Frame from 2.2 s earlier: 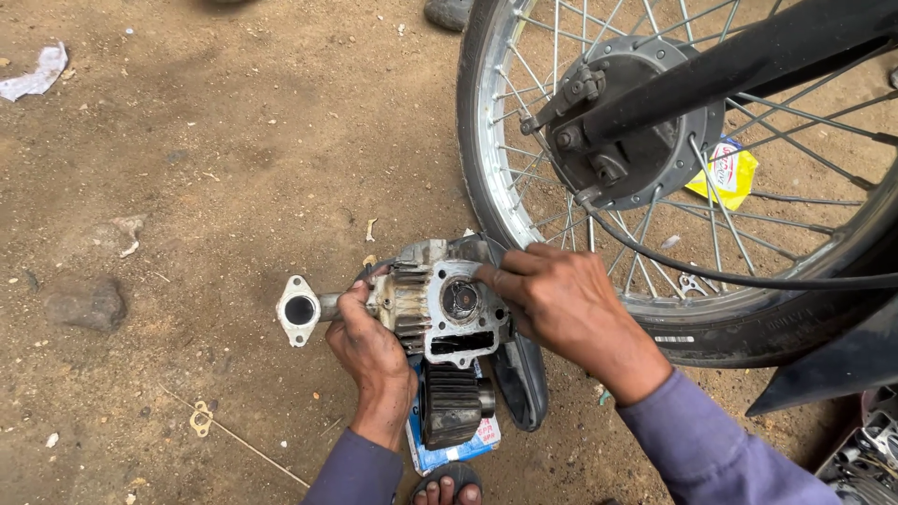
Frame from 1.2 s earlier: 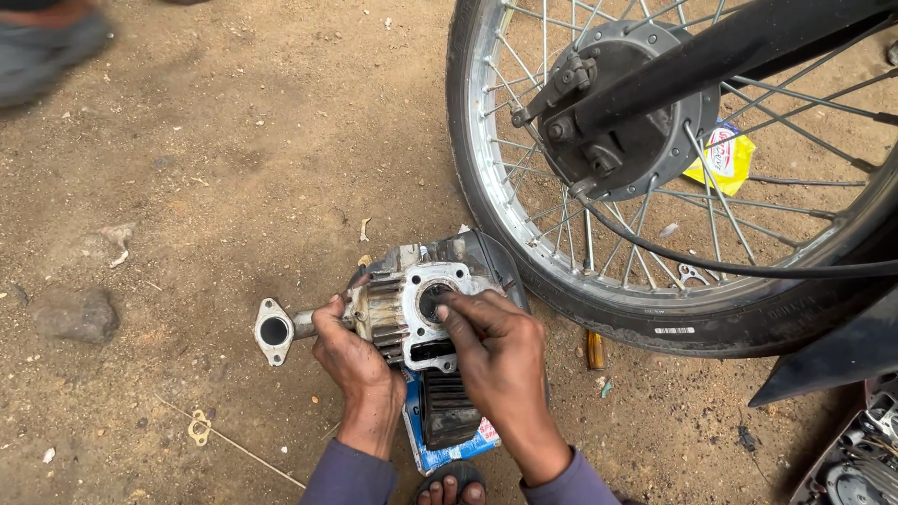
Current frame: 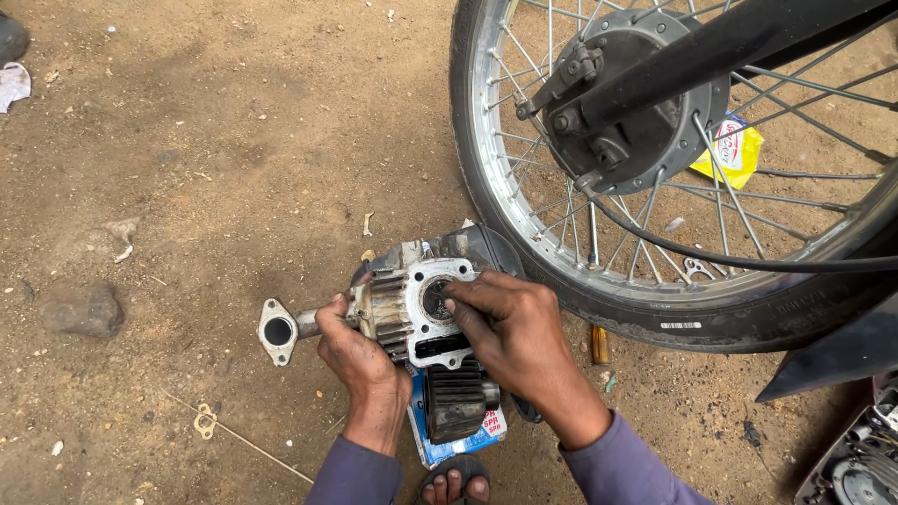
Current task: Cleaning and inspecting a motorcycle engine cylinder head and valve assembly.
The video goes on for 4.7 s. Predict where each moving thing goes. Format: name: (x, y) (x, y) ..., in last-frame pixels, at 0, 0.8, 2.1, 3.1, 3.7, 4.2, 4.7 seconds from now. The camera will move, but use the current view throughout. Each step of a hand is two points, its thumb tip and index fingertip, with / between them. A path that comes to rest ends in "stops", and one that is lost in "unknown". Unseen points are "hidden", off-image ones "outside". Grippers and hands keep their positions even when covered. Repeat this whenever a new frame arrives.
finned metal cylinder head with intake pipe: (415, 309) (425, 312) (432, 310) (439, 308) (433, 306) (439, 307) (433, 315)
small red-handled scraper blade: hidden (515, 284) hidden (504, 338) (501, 335) (492, 355) (508, 343)
left hand: (336, 302)/(370, 273) (343, 309)/(380, 279) (351, 299)/(383, 274) (358, 301)/(388, 273) (358, 310)/(382, 278) (364, 317)/(385, 284) (360, 317)/(384, 285)
right hand: (451, 308)/(447, 292) (531, 302)/(521, 291) (491, 316)/(486, 308) (485, 340)/(486, 339) stops

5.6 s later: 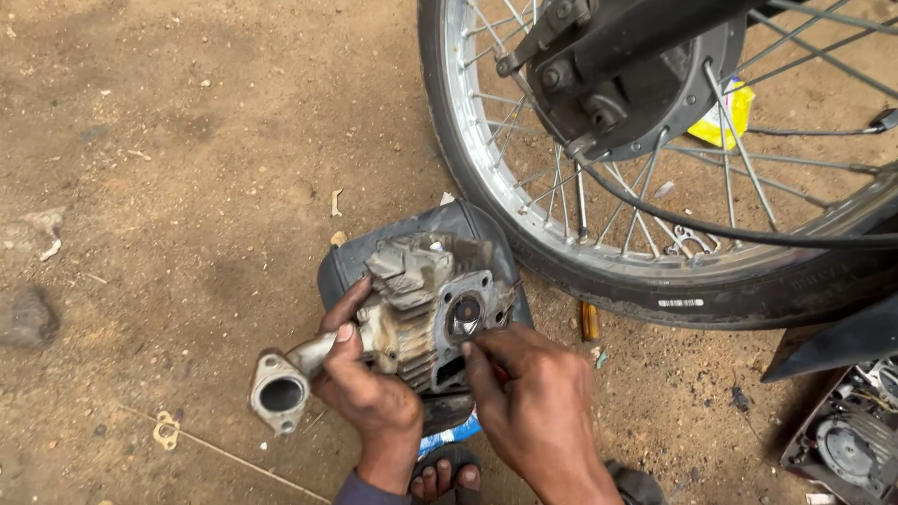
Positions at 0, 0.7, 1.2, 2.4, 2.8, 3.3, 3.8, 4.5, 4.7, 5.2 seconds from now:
small red-handled scraper blade: (491, 362) hidden hidden (478, 353) (477, 336) (466, 339) hidden hidden hidden hidden
left hand: (344, 337)/(360, 292) (338, 335)/(362, 289) (341, 336)/(361, 293) (336, 340)/(360, 294) (328, 333)/(356, 289) (319, 333)/(351, 288) (326, 336)/(357, 291) (320, 331)/(355, 286) stops
right hand: (477, 351)/(475, 347) (482, 354)/(480, 351) (468, 365)/(464, 369) (474, 350)/(472, 371) (480, 343)/(471, 359) (464, 324)/(460, 328) (473, 357)/(464, 349) (470, 357)/(457, 334) (488, 341)/(471, 316) (471, 324)/(463, 304)

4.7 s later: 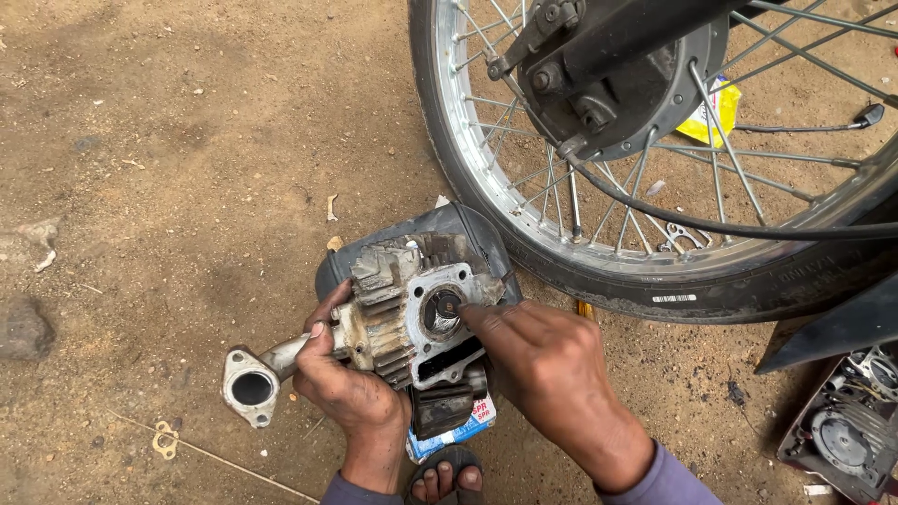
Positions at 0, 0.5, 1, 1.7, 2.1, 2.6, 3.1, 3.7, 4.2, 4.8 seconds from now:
finned metal cylinder head with intake pipe: (411, 314) (411, 316) (416, 314) (421, 314) (425, 312) (428, 315) (429, 317) (430, 319) (422, 314) (423, 317)
left hand: (317, 330)/(349, 285) (315, 332)/(349, 284) (329, 330)/(353, 287) (346, 328)/(361, 287) (355, 331)/(366, 287) (362, 331)/(372, 288) (366, 329)/(375, 287) (365, 324)/(379, 287) (351, 322)/(366, 288) (344, 326)/(362, 287)
right hand: (484, 336)/(467, 312) (467, 320)/(458, 299) (476, 321)/(474, 310) (498, 340)/(485, 309) (506, 324)/(488, 299) (507, 339)/(495, 310) (508, 343)/(492, 320) (508, 336)/(490, 319) (482, 328)/(475, 307) (468, 345)/(459, 328)

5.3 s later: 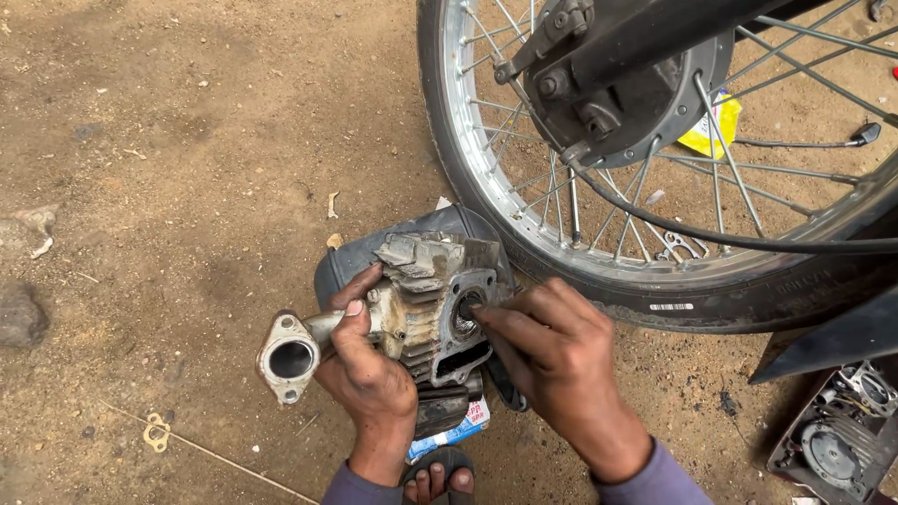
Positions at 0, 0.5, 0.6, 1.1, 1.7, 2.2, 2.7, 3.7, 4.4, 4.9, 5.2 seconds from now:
finned metal cylinder head with intake pipe: (432, 310) (435, 313) (436, 310) (435, 310) (435, 313) (430, 310) (430, 310) (434, 314) (437, 338) (494, 318) hidden
left hand: (358, 313)/(374, 277) (357, 315)/(374, 277) (359, 313)/(376, 276) (365, 316)/(380, 278) (359, 315)/(375, 280) (358, 315)/(376, 280) (361, 318)/(379, 280) (363, 323)/(376, 285) (331, 331)/(370, 289) (236, 367)/(331, 322) unknown
right hand: (487, 324)/(484, 312) (514, 327)/(495, 313) (514, 321)/(500, 307) (497, 320)/(500, 308) (484, 346)/(473, 323) (479, 330)/(477, 311) (479, 316)/(480, 310) (510, 327)/(510, 311) (632, 345)/(626, 342) (599, 463)/(591, 451) (651, 480)/(670, 449)

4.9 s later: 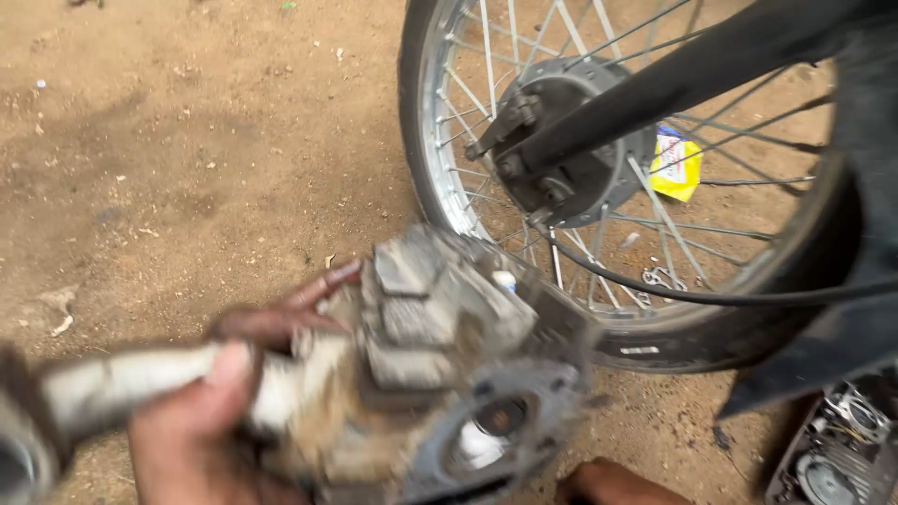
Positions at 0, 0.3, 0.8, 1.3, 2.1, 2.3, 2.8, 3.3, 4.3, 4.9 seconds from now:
finned metal cylinder head with intake pipe: (421, 376) (573, 379) (629, 466) (602, 470) outside outside outside outside hidden outside
dirty grey rag: hidden hidden (673, 496) outside outside outside outside outside outside outside
right hand: (575, 504)/(569, 494) outside/(648, 487) outside outside outside outside outside outside outside outside

